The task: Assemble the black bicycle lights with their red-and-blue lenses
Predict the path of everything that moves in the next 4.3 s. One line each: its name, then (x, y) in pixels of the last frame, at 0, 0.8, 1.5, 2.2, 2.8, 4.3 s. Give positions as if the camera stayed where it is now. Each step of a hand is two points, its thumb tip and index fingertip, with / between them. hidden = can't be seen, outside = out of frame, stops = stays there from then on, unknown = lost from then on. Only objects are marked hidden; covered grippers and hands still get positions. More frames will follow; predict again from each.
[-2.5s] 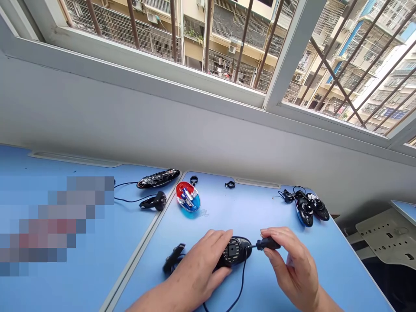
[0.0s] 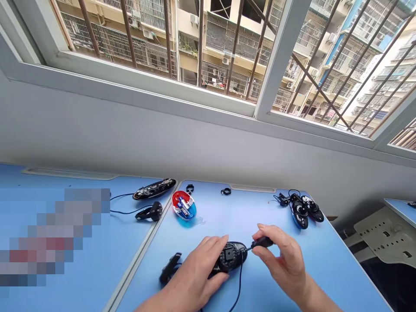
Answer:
right hand: (261, 248)/(260, 230) (255, 248)/(252, 233) (260, 245)/(255, 231) (263, 238)/(260, 228) (267, 243)/(267, 238) (272, 242)/(271, 237)

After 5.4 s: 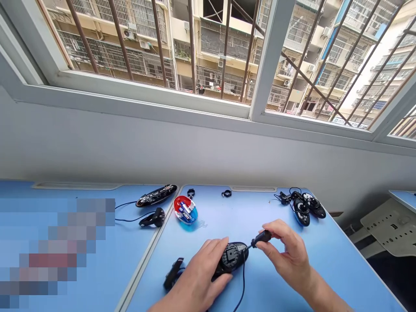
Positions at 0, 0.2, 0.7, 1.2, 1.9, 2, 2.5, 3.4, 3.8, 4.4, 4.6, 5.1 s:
black oval bicycle light with wired switch: (229, 258) (229, 258) (229, 258) (229, 259) (228, 258) (229, 258) (229, 258) (232, 253) (230, 253) (230, 248) (230, 251) (227, 259)
small black screwdriver: (260, 239) (259, 238) (260, 244) (261, 243) (261, 241) (260, 243) (260, 248) (259, 247) (250, 256) (272, 224) (273, 227) (268, 238)
left hand: (221, 273)/(235, 244) (222, 275)/(235, 247) (221, 274)/(235, 244) (221, 274)/(234, 243) (221, 273)/(234, 244) (221, 275)/(235, 246) (222, 273)/(235, 247) (216, 260)/(232, 243) (227, 276)/(234, 249) (226, 263)/(230, 240) (225, 262)/(231, 241) (223, 273)/(233, 246)
right hand: (263, 240)/(261, 231) (266, 241)/(258, 227) (262, 246)/(261, 238) (269, 245)/(261, 233) (265, 245)/(257, 231) (268, 245)/(256, 231) (261, 252)/(259, 247) (259, 249)/(258, 246) (250, 259)/(251, 252) (275, 225)/(277, 215) (275, 227)/(276, 216) (270, 239)/(270, 226)

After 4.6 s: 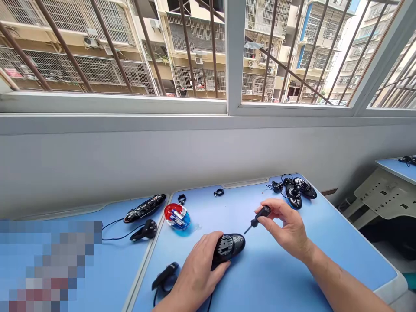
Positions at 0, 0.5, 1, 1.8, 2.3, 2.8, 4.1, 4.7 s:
small black screwdriver: (259, 218) (253, 229) (250, 232) (247, 236) (243, 242) (244, 241) (243, 236) (245, 235)
left hand: (222, 259)/(225, 238) (221, 269)/(228, 243) (220, 271)/(228, 247) stops
right hand: (261, 217)/(260, 207) (257, 230)/(254, 217) (255, 233)/(250, 221) (253, 237)/(246, 225) (256, 241)/(239, 229) (256, 240)/(241, 229) (243, 241)/(240, 232) (258, 234)/(244, 225)

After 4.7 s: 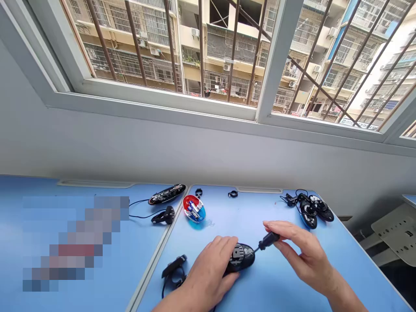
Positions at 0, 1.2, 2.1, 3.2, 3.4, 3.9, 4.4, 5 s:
small black screwdriver: (266, 241) (265, 245) (265, 247) (267, 244) (266, 248) (264, 250) (263, 249) (262, 247)
left hand: (230, 273)/(241, 251) (228, 272)/(240, 248) (229, 272)/(241, 248) (228, 273)/(239, 251) (228, 274)/(238, 251) (227, 274)/(239, 246) (227, 274)/(238, 246) (226, 271)/(238, 243)
right hand: (278, 243)/(268, 231) (274, 248)/(263, 236) (278, 248)/(264, 236) (269, 248)/(265, 235) (270, 251)/(263, 244) (265, 260)/(260, 240) (269, 254)/(260, 244) (270, 251)/(259, 240)

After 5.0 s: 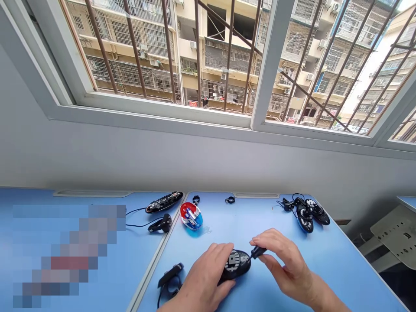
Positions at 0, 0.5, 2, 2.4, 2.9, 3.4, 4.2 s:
left hand: (224, 280)/(235, 249) (223, 281)/(236, 253) (227, 281)/(238, 254) (225, 281)/(237, 252) (225, 280)/(237, 252) (226, 282)/(237, 254) (226, 284)/(237, 258)
right hand: (266, 256)/(254, 244) (265, 251)/(255, 241) (262, 258)/(255, 247) (258, 252)/(256, 241) (260, 251)/(254, 240) (263, 258)/(251, 244) (259, 257)/(256, 246)

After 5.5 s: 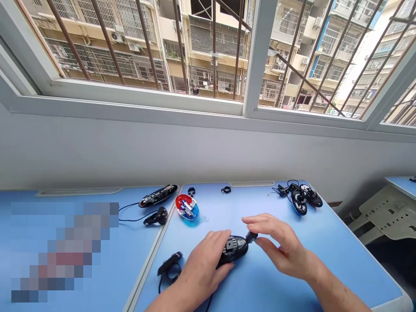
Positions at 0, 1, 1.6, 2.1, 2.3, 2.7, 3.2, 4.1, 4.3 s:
right hand: (260, 239)/(249, 229) (257, 237)/(252, 223) (257, 234)/(253, 225) (255, 239)/(247, 231) (252, 233)/(251, 223) (262, 236)/(252, 222) (251, 238)/(248, 225) (251, 242)/(252, 229) (260, 242)/(249, 225)

